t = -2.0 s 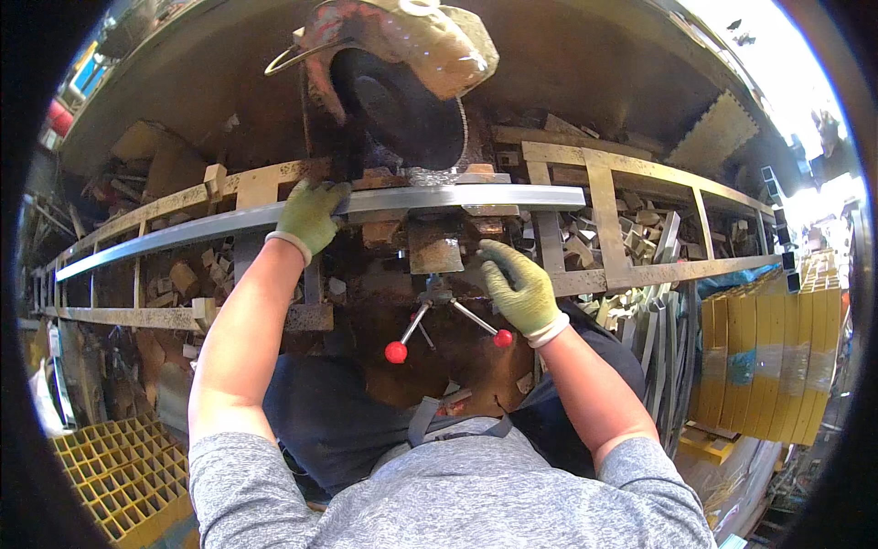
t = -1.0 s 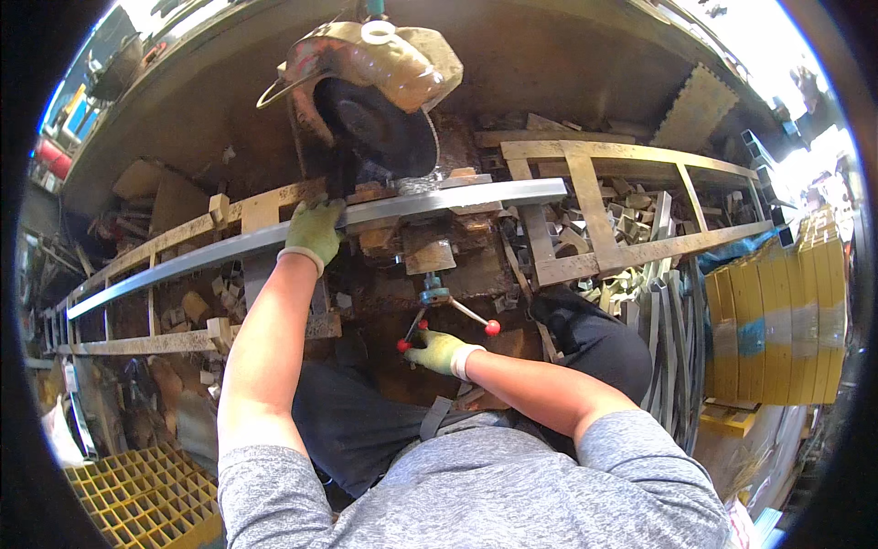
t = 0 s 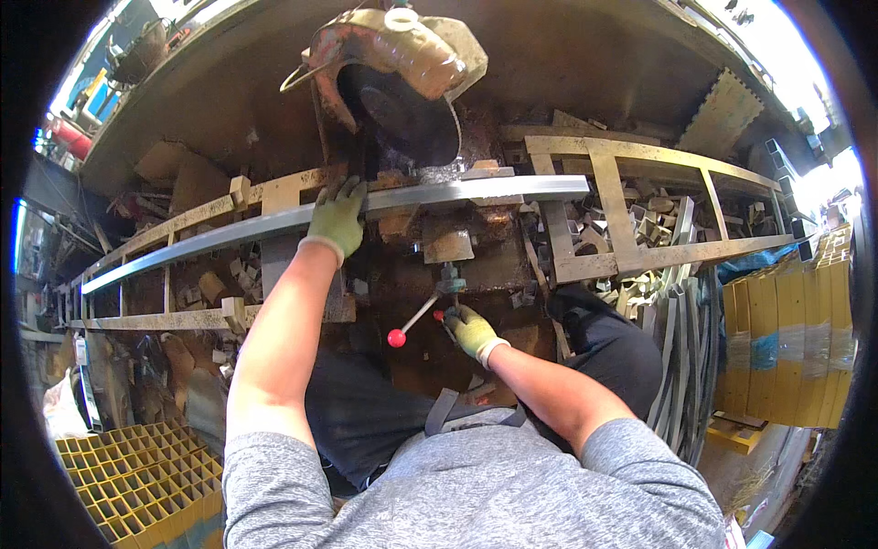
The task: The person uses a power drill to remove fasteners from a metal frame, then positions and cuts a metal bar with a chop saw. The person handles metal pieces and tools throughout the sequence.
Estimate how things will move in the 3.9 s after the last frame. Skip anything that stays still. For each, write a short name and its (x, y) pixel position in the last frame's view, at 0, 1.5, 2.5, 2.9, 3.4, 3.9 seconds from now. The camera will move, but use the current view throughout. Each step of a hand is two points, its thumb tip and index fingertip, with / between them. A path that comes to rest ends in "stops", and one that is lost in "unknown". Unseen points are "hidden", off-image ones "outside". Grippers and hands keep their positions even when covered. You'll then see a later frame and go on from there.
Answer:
left hand: (355, 214)/(361, 186) (447, 287)/(451, 255) (340, 209)/(332, 196) (337, 200)/(330, 190) (334, 196)/(328, 187) (329, 194)/(324, 186)
right hand: (446, 317)/(449, 312) (443, 327)/(452, 315) (501, 306)/(499, 291) outside unknown

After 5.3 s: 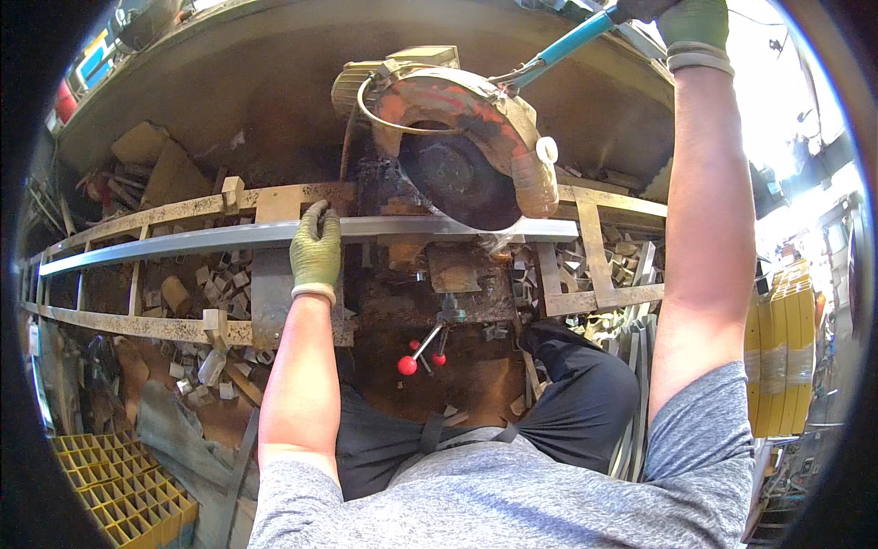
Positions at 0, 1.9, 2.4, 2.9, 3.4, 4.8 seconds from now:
chop saw head with blue lever: (464, 137) hidden (466, 147) (472, 150) (473, 148) (472, 155)

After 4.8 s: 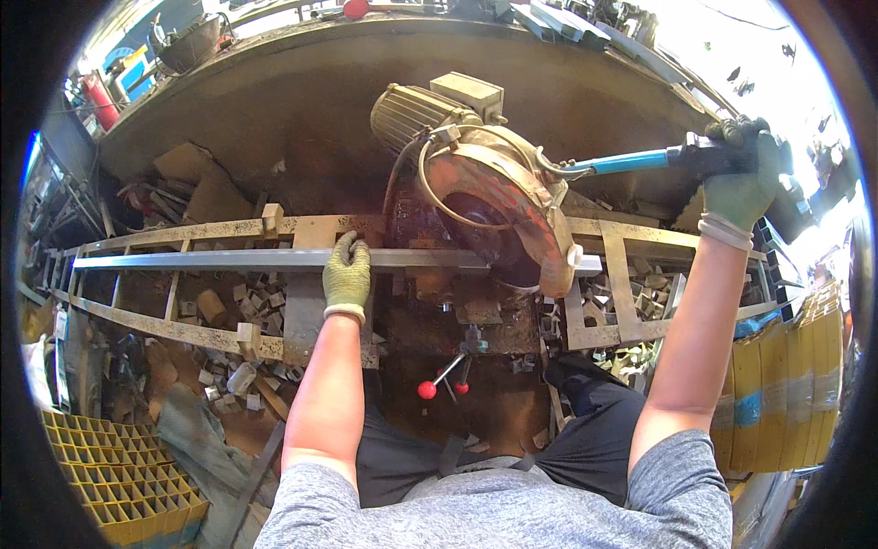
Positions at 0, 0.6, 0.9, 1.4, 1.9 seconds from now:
right hand: (767, 136)/(757, 121) (768, 140)/(754, 122) (765, 136)/(752, 121) (765, 142)/(751, 126) (772, 180)/(760, 167)

